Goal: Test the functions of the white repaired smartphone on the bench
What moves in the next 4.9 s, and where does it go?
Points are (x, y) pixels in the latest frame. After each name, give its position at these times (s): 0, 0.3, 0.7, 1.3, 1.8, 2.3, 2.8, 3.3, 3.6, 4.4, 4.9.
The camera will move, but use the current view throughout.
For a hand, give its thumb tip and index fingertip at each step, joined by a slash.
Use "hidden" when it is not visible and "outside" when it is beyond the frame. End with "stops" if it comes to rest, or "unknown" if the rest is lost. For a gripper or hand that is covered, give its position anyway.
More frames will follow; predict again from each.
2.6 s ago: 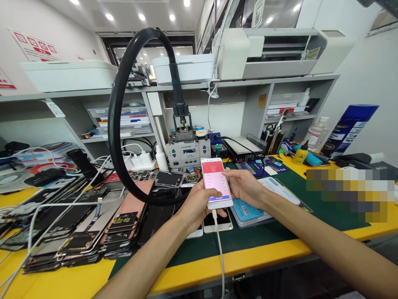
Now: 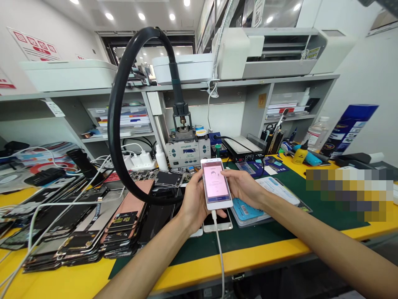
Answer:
white smartphone with charging cable: (216, 184) (217, 184) (216, 181) (219, 185) (219, 186) (220, 186) (213, 185) (211, 183) (211, 185) (206, 178) (209, 181)
left hand: (206, 170)/(224, 173) (205, 170)/(225, 173) (206, 171)/(225, 173) (210, 179)/(226, 174) (211, 179)/(226, 173) (208, 174)/(226, 171) (201, 167)/(225, 178) (198, 167)/(222, 175) (199, 167)/(222, 175) (194, 166)/(217, 168) (198, 169)/(219, 171)
right hand: (221, 172)/(210, 175) (222, 168)/(211, 173) (226, 159)/(219, 162) (196, 143)/(201, 154) (193, 143)/(201, 155) (191, 142)/(200, 154) (186, 139)/(196, 152) (186, 136)/(197, 152) (185, 142)/(197, 158) (209, 176)/(203, 172) (211, 182)/(207, 175)

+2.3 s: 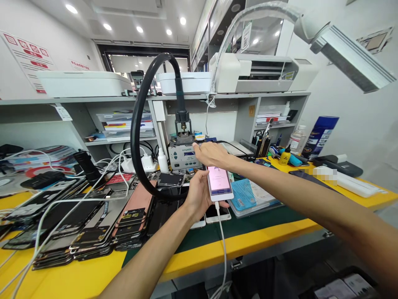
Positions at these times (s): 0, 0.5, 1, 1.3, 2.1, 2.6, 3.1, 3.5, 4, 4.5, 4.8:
white smartphone with charging cable: (220, 181) (214, 181) (212, 179) (212, 180) (207, 175) (210, 178) (212, 179) (214, 180) (216, 181) stops
left hand: (210, 171)/(224, 169) (203, 166)/(224, 174) (201, 166)/(221, 172) (202, 165)/(221, 172) (197, 165)/(216, 167) (201, 168)/(218, 169) (202, 169)/(219, 170) (203, 168)/(225, 174) (207, 170)/(226, 178) stops
right hand: (194, 144)/(200, 156) (190, 142)/(198, 154) (190, 139)/(198, 154) (189, 144)/(198, 159) (211, 173)/(205, 170) (212, 178)/(208, 173) (215, 181)/(208, 173) (220, 166)/(214, 169) (207, 142)/(209, 157) (203, 145)/(204, 154) (201, 147)/(202, 155)

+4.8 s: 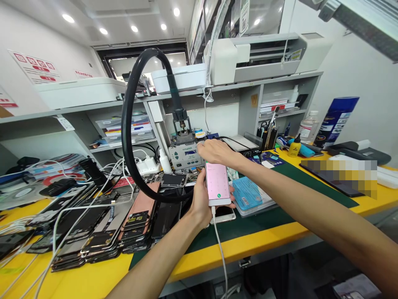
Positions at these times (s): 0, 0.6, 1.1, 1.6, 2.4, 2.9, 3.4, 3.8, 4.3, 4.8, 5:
white smartphone with charging cable: (218, 182) (215, 179) (212, 177) (220, 182) (221, 185) (216, 179) (203, 172) (203, 172) (207, 174) (223, 185) (224, 185)
left hand: (206, 169)/(229, 176) (204, 168)/(226, 174) (200, 167)/(222, 169) (210, 170)/(232, 177) (209, 170)/(232, 177) (205, 168)/(228, 174) (193, 165)/(211, 163) (193, 164)/(212, 164) (196, 165)/(219, 167) (214, 171)/(233, 180) (214, 171)/(235, 189)
right hand: (200, 145)/(202, 153) (211, 133)/(210, 152) (215, 168)/(208, 170) (209, 142)/(211, 160) (202, 143)/(208, 159) (214, 142)/(217, 158) (206, 184)/(200, 168) (208, 183)/(200, 167) (210, 159)/(208, 164) (210, 145)/(212, 164) (212, 146)/(215, 162)

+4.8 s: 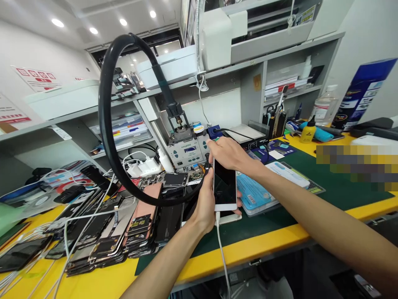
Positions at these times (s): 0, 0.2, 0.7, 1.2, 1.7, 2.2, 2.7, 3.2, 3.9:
white smartphone with charging cable: (225, 184) (226, 184) (223, 182) (209, 174) (208, 174) (221, 180) (221, 181) (217, 178) (212, 175)
left hand: (214, 169)/(236, 178) (214, 169)/(238, 188) (212, 168)/(236, 183) (197, 163)/(222, 164) (197, 163)/(221, 164) (210, 167)/(234, 180) (210, 166)/(232, 179) (205, 166)/(229, 173) (200, 165)/(225, 167)
right hand: (208, 141)/(211, 162) (210, 142)/(215, 159) (216, 136)/(219, 156) (221, 160)/(229, 175) (219, 161)/(230, 176) (206, 135)/(209, 154) (205, 141)/(207, 152) (214, 132)/(216, 152) (218, 159)/(225, 173)

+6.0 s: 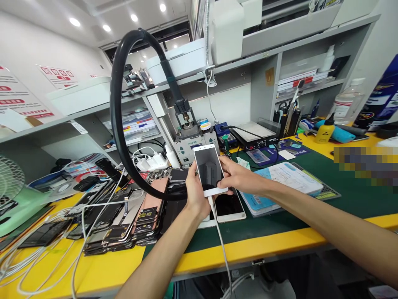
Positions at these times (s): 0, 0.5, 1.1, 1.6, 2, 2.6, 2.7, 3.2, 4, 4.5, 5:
right hand: (218, 187)/(211, 166) (211, 184)/(209, 166) (217, 185)/(209, 165) (219, 188)/(207, 157) (223, 196)/(206, 158) (223, 194)/(207, 159) stops

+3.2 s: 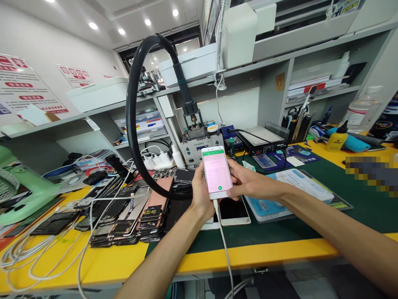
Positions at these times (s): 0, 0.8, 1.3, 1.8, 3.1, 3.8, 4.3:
right hand: (227, 196)/(213, 162) (229, 198)/(215, 161) (228, 197)/(214, 161) (230, 197)/(215, 163) (224, 184)/(214, 162) (223, 176)/(216, 167) (226, 177)/(217, 168)

